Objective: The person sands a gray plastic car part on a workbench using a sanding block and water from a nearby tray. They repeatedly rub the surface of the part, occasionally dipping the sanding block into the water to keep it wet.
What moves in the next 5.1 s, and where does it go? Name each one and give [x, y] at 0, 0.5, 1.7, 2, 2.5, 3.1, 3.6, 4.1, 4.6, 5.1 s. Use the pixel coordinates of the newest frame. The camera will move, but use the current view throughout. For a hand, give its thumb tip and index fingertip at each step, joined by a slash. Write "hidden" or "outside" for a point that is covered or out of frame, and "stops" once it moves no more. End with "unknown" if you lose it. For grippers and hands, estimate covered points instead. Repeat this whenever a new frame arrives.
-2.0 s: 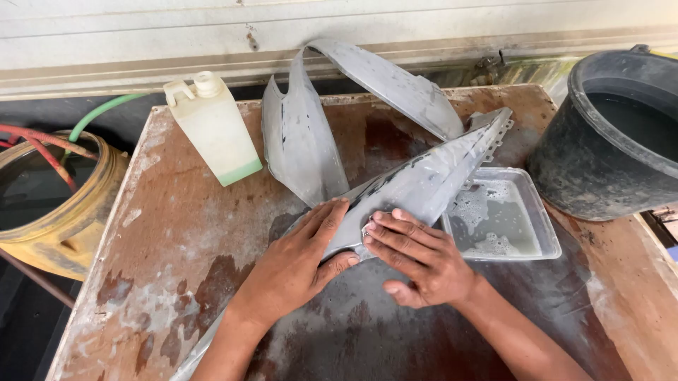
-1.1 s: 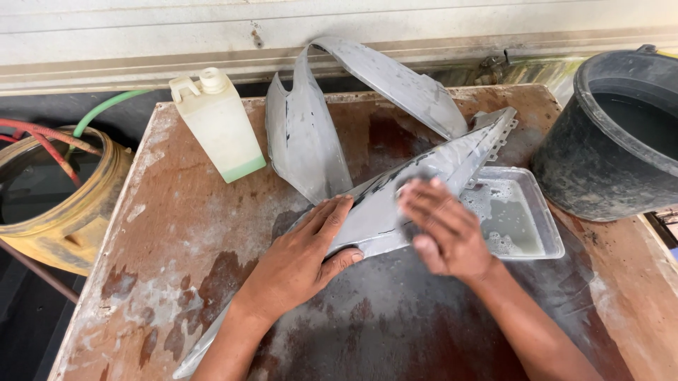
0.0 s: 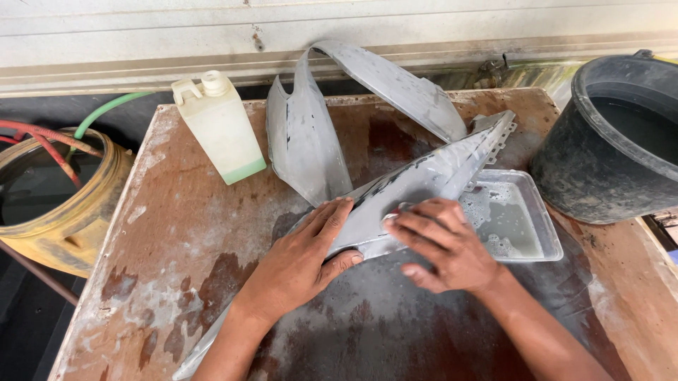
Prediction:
long gray plastic car panel: [367, 217] [366, 216] [365, 222] [363, 223] [356, 222] [349, 215] [347, 211] stops
small sanding block: [396, 219] [422, 202] [419, 195] [420, 192] [386, 213] [369, 202] [387, 189] [400, 179] [375, 204] [390, 193]
left hand: [360, 259]/[347, 201] [361, 259]/[348, 201] [366, 272]/[347, 202] [383, 267]/[358, 193] [350, 257]/[343, 196] [362, 258]/[326, 183] [366, 254]/[338, 176] [366, 252]/[333, 174] [365, 247]/[333, 174] [367, 248]/[342, 177]
right hand: [403, 267]/[386, 225] [421, 239]/[413, 203] [406, 262]/[405, 205] [418, 251]/[409, 197] [388, 289]/[372, 228] [369, 269]/[356, 213] [386, 245]/[376, 195] [396, 230]/[393, 183] [373, 275]/[364, 217] [394, 244]/[382, 202]

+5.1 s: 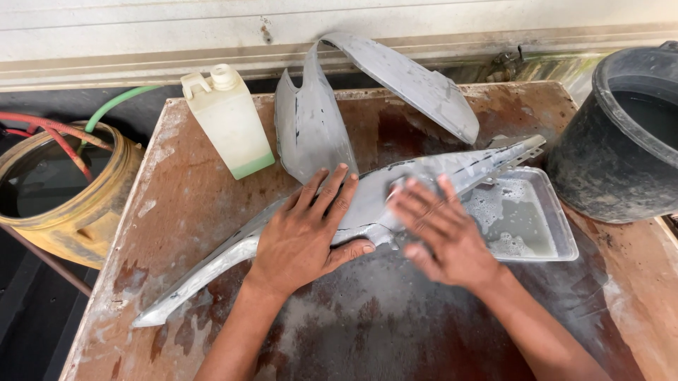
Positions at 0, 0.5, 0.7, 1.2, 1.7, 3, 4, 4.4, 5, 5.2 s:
small sanding block: [400, 193] [409, 191] [413, 201] [390, 217] [407, 197] [388, 217] [376, 216] [382, 210] [428, 170] [389, 190]
left hand: [376, 249]/[351, 176] [373, 250]/[362, 181] [373, 250]/[363, 179] [374, 251]/[362, 180] [372, 244]/[364, 181] [363, 228]/[362, 180] stops
right hand: [404, 246]/[392, 202] [400, 250]/[398, 206] [412, 241]/[399, 205] [387, 269]/[382, 222] [407, 243]/[403, 202] [392, 266]/[382, 225] [370, 286]/[366, 230] [375, 277]/[370, 225] [412, 219]/[420, 166] [387, 249]/[379, 197]

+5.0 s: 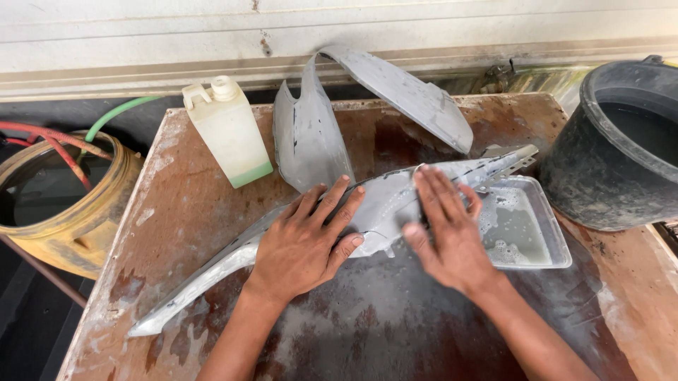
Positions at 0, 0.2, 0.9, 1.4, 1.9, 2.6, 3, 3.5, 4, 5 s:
small sanding block: [425, 177] [386, 196] [386, 190] [471, 189] [474, 228] [376, 199] [373, 204] [366, 215] [371, 216] [415, 190]
right hand: [410, 225]/[417, 172] [385, 254]/[377, 203] [382, 248]/[375, 199] [488, 202]/[479, 181] [490, 235]/[483, 220] [375, 256]/[371, 204] [365, 274]/[366, 214] [362, 285]/[362, 223] [369, 278]/[365, 224] [409, 233]/[408, 194]

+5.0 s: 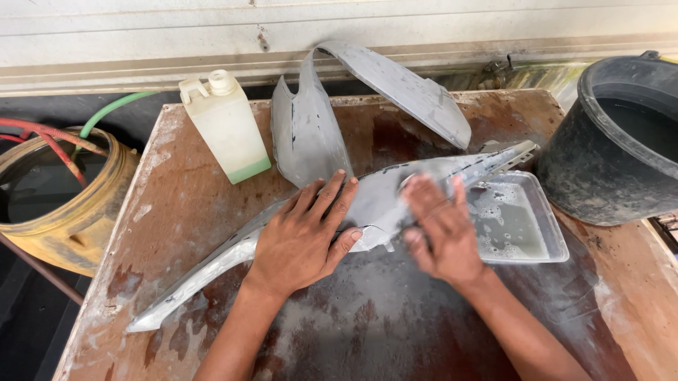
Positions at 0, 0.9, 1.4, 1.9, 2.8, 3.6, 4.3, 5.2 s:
small sanding block: [413, 186] [418, 181] [399, 193] [373, 214] [405, 199] [409, 198] [396, 201] [382, 206]
left hand: [360, 229]/[350, 178] [362, 230]/[351, 179] [363, 231]/[351, 179] [358, 229]/[351, 181] [358, 229]/[350, 180] [354, 223]/[347, 179] [353, 221]/[348, 178] [346, 220]/[355, 176]
right hand: [407, 230]/[406, 190] [410, 222]/[411, 182] [385, 251]/[390, 196] [367, 276]/[366, 222] [405, 231]/[394, 208] [406, 229]/[399, 206] [394, 237]/[387, 212] [386, 239]/[373, 212]

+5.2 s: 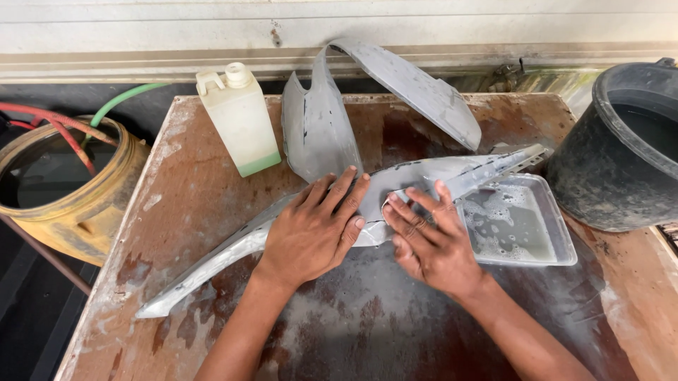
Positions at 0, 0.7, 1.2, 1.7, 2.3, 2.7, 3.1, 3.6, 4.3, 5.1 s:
small sanding block: [394, 204] [383, 220] [385, 218] [394, 208] [386, 219] [383, 215] [383, 213] [399, 220] [387, 218] [394, 218]
right hand: [398, 237]/[385, 210] [385, 257]/[370, 235] [386, 258]/[370, 234] [392, 246]/[379, 219] [385, 262]/[370, 235] [385, 263]/[371, 228] [374, 267]/[367, 222] [396, 265]/[384, 231] [385, 261]/[372, 228] [391, 261]/[379, 231]

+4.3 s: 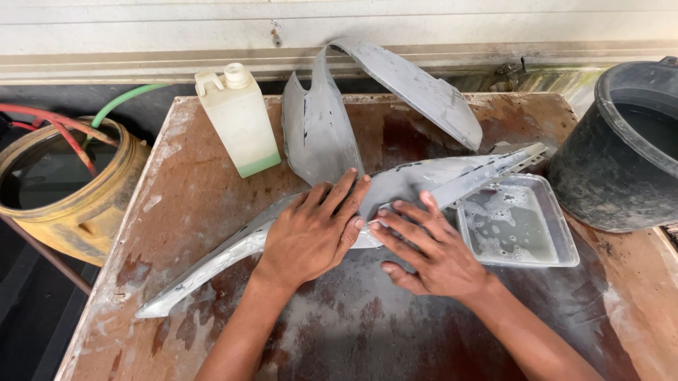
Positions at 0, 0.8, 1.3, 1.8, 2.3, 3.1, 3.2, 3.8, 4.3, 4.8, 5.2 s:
small sanding block: [387, 217] [394, 217] [406, 223] [390, 219] [382, 214] [386, 224] [408, 210] [405, 205] [404, 211] [426, 191] [396, 210]
left hand: [357, 216]/[367, 176] [358, 215]/[367, 177] [359, 216]/[368, 176] [358, 214]/[368, 175] [359, 216]/[369, 176] [359, 216]/[368, 176] [357, 216]/[368, 176] [364, 216]/[362, 175] [378, 239]/[363, 177] [381, 256]/[362, 178] [380, 256]/[363, 181]
right hand: [384, 260]/[372, 227] [391, 260]/[378, 230] [402, 262]/[392, 232] [387, 261]/[377, 230] [377, 258]/[366, 226] [382, 273]/[372, 237] [402, 251]/[394, 213] [384, 270]/[393, 215] [397, 267]/[393, 221] [414, 247]/[418, 195] [390, 280]/[385, 224]

